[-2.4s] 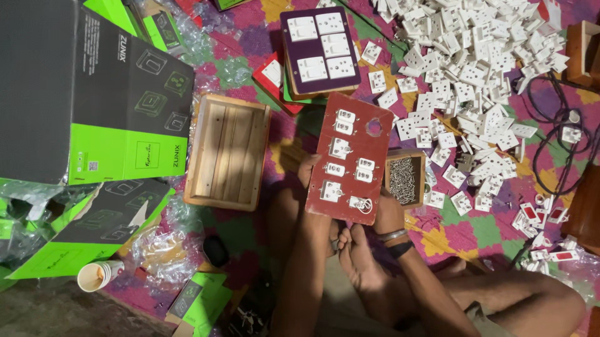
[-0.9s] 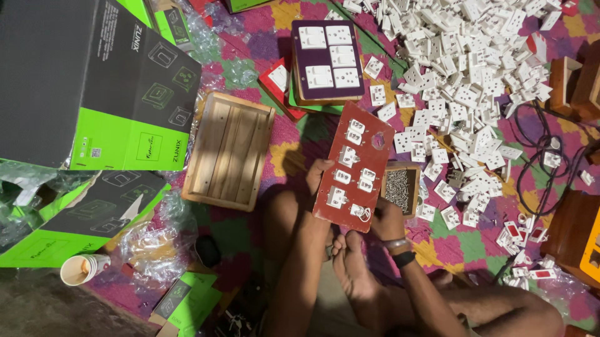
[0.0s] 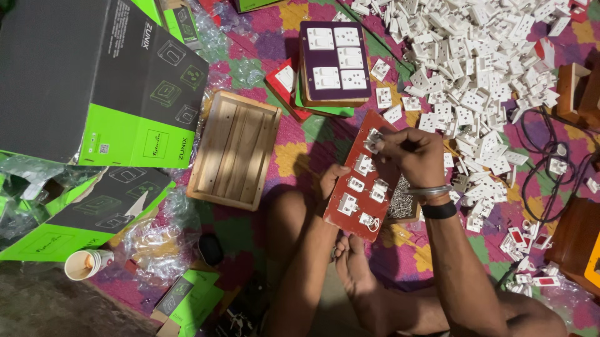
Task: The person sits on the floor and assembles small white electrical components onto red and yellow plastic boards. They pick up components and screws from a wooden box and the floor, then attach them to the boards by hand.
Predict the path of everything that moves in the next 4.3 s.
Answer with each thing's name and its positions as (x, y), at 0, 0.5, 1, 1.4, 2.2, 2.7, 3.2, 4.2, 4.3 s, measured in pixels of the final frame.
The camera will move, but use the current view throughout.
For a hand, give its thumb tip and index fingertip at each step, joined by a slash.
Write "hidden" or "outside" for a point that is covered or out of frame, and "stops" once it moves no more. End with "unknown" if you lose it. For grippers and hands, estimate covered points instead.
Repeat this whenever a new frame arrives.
red switchboard panel with white sockets: (364, 176) (366, 177) (368, 178) (368, 179) (367, 183) (366, 185) (361, 174) (416, 253) (418, 250)
left hand: (346, 168)/(363, 164) (348, 169)/(365, 164) (351, 171)/(374, 162) (353, 170)/(370, 166) (354, 173)/(371, 171) (353, 174)/(373, 169) (331, 170)/(351, 161) (370, 223)/(398, 214) (373, 225)/(396, 214)
right hand: (381, 142)/(383, 139) (384, 141)/(384, 136) (379, 142)/(378, 138) (378, 144)/(377, 140) (378, 132)/(386, 131) (372, 141)/(385, 138) (419, 156)/(431, 148) (450, 297)/(454, 285) (460, 299)/(468, 291)

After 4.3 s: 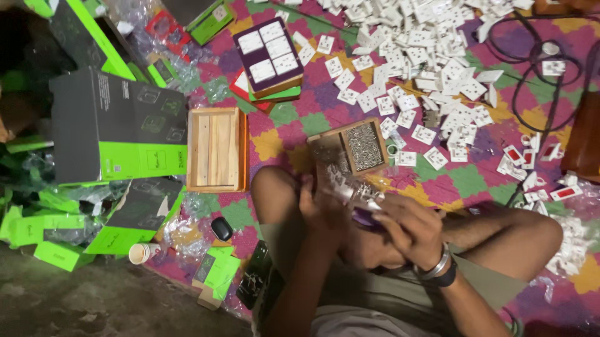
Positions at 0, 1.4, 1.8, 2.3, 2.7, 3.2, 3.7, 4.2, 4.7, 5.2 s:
red switchboard panel with white sockets: (345, 187) (338, 254) (338, 262) (337, 262) (335, 262) (333, 260) (334, 263) (334, 263) (336, 264) (357, 251)
left hand: (311, 178)/(333, 165) (369, 255)/(337, 206) (370, 264)/(351, 223) (366, 261)/(351, 222) (364, 264)/(351, 220) (363, 264)/(352, 222) (368, 269)/(352, 227) (362, 268)/(352, 224) (367, 281)/(358, 230) (389, 301)/(391, 250)
right hand: (381, 217)/(381, 208) (397, 227)/(397, 236) (357, 166)/(357, 168) (385, 176)/(382, 173) (394, 275)/(387, 269) (379, 267)/(375, 261) (372, 265)/(371, 252) (373, 266)/(372, 256) (374, 263)/(375, 263) (398, 237)/(388, 228)

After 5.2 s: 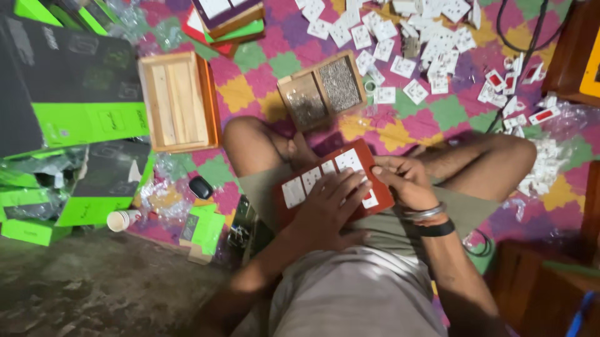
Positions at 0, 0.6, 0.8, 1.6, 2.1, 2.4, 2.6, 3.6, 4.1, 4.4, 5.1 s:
red switchboard panel with white sockets: (333, 187) (348, 145) (317, 157) (272, 155) (289, 153) (288, 153) (279, 150) stops
left hand: (365, 232)/(366, 184) (341, 187)/(339, 154) (293, 161)/(288, 127) (238, 162)/(255, 144) (259, 153)/(274, 141) (262, 149)/(268, 127) (258, 151)/(260, 122) (255, 150)/(262, 119) (259, 148)/(264, 120) stops
right hand: (376, 168)/(366, 160) (359, 117)/(364, 89) (338, 87)/(345, 103) (312, 111)/(317, 111) (317, 110)/(321, 109) (320, 95)/(318, 92) (288, 114)/(284, 108) (266, 130)/(270, 130) (278, 125)/(274, 119) (289, 136)/(285, 129) (280, 139)/(281, 134)

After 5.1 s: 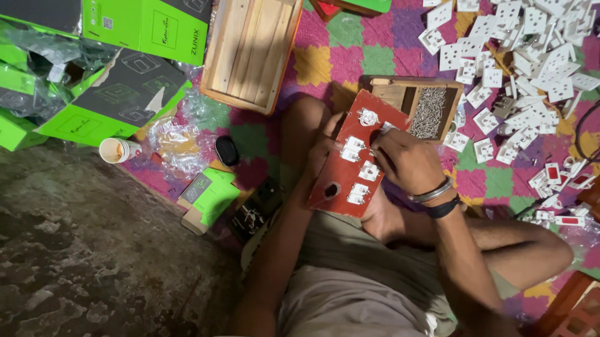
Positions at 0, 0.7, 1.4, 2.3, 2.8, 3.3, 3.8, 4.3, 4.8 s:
left hand: (336, 144)/(349, 112) (335, 143)/(348, 112) (337, 144)/(349, 116) (338, 146)/(350, 116) (340, 148)/(352, 117) (342, 148)/(354, 117) (342, 147)/(354, 118) (341, 150)/(352, 120) (321, 148)/(334, 130)
right hand: (376, 152)/(379, 147) (384, 122)/(385, 122) (387, 149)/(385, 138) (393, 140)/(389, 136) (388, 127)/(386, 128) (388, 130)/(391, 127) (377, 140)/(390, 132) (373, 144)/(391, 133) (409, 134)/(408, 127)

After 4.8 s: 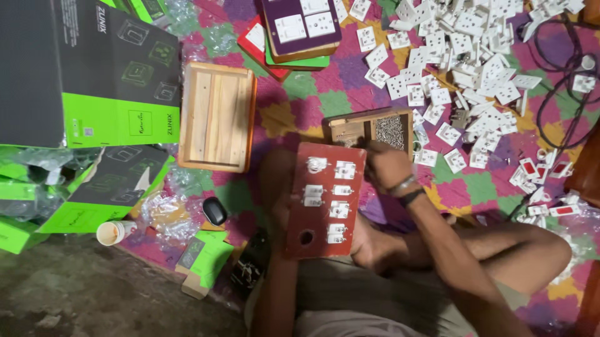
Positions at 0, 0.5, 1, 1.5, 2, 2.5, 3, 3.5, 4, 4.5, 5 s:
red switchboard panel with white sockets: (325, 200) (326, 197) (321, 204) (313, 205) (314, 206) (312, 204) (310, 206) (310, 210) (313, 210) (349, 216) (323, 182)
left hand: (294, 191)/(304, 172) (301, 195)/(306, 169) (310, 196)/(319, 162) (309, 194)/(318, 157) (311, 195)/(321, 160) (310, 196)/(321, 161) (308, 196)/(318, 159) (310, 199)/(322, 162) (312, 197)/(322, 162) (306, 191)/(320, 164) (298, 170)/(310, 152)
right hand: (370, 164)/(368, 158) (352, 159)/(354, 152) (325, 162)/(327, 158) (324, 168)/(324, 164) (328, 167)/(329, 162) (324, 167)/(323, 162) (319, 168)/(319, 162) (329, 152)/(333, 154) (334, 152)/(342, 148) (377, 182)/(388, 155) (419, 185)/(419, 168)

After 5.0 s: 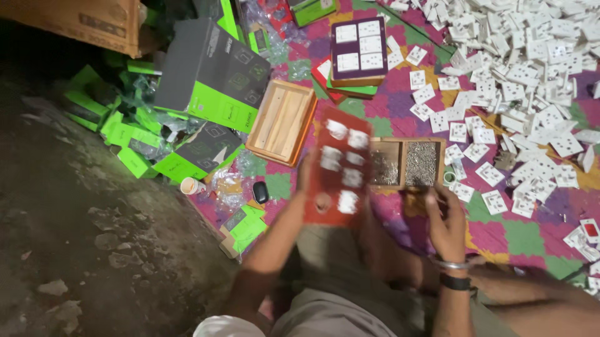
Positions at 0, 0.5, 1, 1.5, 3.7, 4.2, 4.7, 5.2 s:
red switchboard panel with white sockets: (337, 168) (270, 113) (262, 101) (380, 177) (285, 108) stops
yellow panel with cut-outs: hidden hidden hidden hidden hidden (432, 202) (430, 202) (513, 197)
wooden box with orange sides: hidden hidden hidden hidden outside (444, 181) (415, 196) (344, 133)
left hand: (322, 157)/(340, 153) (307, 120)/(267, 87) (291, 95)/(266, 76) (362, 188)/(349, 163) (419, 169)/(388, 133) (393, 220)/(415, 196) (360, 206)/(387, 185) (304, 169)/(306, 157)
right hand: (432, 202)/(438, 190) (437, 207)/(440, 204) (416, 207)/(421, 199) (430, 220)/(430, 219) outside (458, 270)/(469, 252) (455, 226)/(467, 209) (536, 229)/(533, 213)

